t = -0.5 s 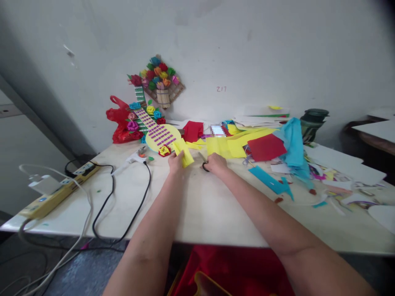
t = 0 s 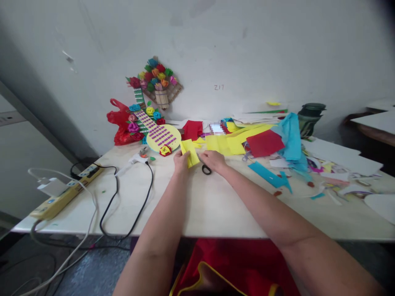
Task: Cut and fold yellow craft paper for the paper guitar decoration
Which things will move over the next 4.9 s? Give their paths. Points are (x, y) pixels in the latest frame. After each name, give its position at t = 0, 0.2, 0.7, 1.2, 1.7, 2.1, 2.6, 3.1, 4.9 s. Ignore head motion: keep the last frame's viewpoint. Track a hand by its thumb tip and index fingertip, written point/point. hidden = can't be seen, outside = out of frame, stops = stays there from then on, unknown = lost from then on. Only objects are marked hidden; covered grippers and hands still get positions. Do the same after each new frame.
folded yellow paper piece: (190, 153) (195, 151) (195, 152) (193, 152) (191, 151) (194, 151) (196, 150) (193, 151) (203, 154)
right hand: (201, 155)/(202, 160) (198, 156)/(202, 162) (203, 156)/(204, 161) (202, 156)/(203, 161) (201, 156)/(203, 160) (202, 153)/(209, 159) (202, 149)/(213, 156) (207, 150)/(213, 157) (211, 150)/(216, 154)

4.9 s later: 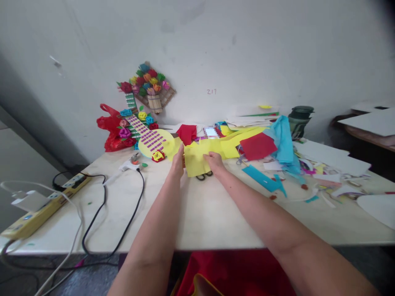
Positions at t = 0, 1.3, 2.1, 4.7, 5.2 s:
black-handled scissors: (203, 176) (230, 173) (240, 175) stops
folded yellow paper piece: (196, 160) (191, 155) (204, 157) (191, 156) (190, 159)
right hand: (204, 155)/(210, 159) (227, 173)/(227, 171) (211, 157)/(211, 156) (198, 144)/(195, 145) (197, 158)/(199, 158)

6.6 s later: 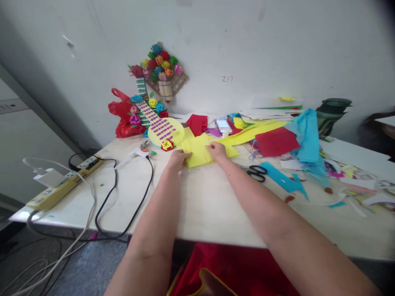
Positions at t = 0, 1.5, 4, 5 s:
left hand: (195, 153)/(191, 152) (194, 154)/(190, 151) (185, 154)/(185, 156) (184, 154)/(184, 157)

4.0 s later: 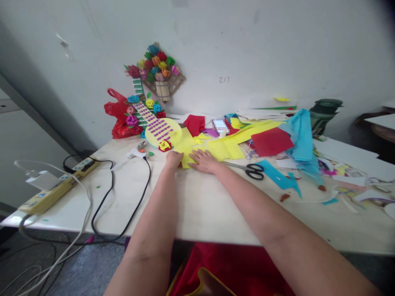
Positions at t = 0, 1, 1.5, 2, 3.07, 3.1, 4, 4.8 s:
left hand: (183, 154)/(183, 157) (182, 154)/(182, 157) (189, 149)/(188, 150) (190, 148)/(187, 143) (190, 153)/(190, 147) (190, 153)/(190, 147) (189, 159)/(188, 155) (192, 158)/(190, 156)

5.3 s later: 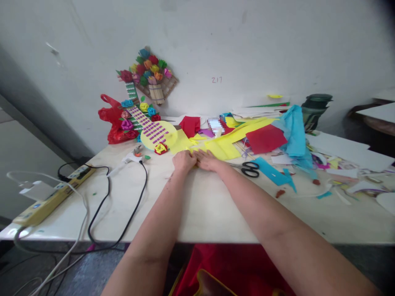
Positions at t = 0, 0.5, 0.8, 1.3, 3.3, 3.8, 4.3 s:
right hand: (195, 162)/(192, 153) (197, 161)/(191, 152) (198, 156)/(192, 150) (196, 160)/(192, 148) (197, 153)/(193, 144) (192, 159)/(188, 149) (189, 162)/(187, 158)

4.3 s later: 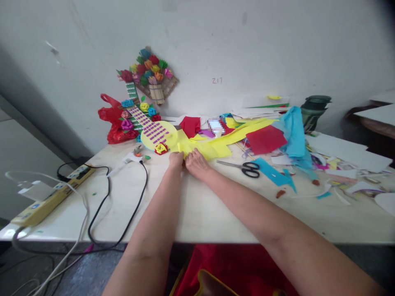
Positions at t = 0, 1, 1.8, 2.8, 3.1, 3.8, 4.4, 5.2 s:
black-handled scissors: (244, 168) (244, 168) (225, 164) (203, 153) (196, 150) (204, 146) (206, 142) (214, 160)
flat blue paper strip: (273, 173) (273, 173) (273, 173) (253, 171) (242, 168) stops
left hand: (184, 153)/(183, 154) (186, 149)/(187, 149) (183, 150)/(185, 153) (182, 150)/(185, 153) (183, 150)/(185, 153) (182, 149)/(184, 150) (182, 148)/(183, 148) (180, 147)/(180, 146)
right hand: (190, 162)/(187, 158) (203, 157)/(202, 156) (219, 163)/(216, 160) (202, 138)/(199, 135) (197, 152)/(197, 153) (202, 146)/(201, 145) (210, 143)/(202, 143) (214, 159)/(214, 167)

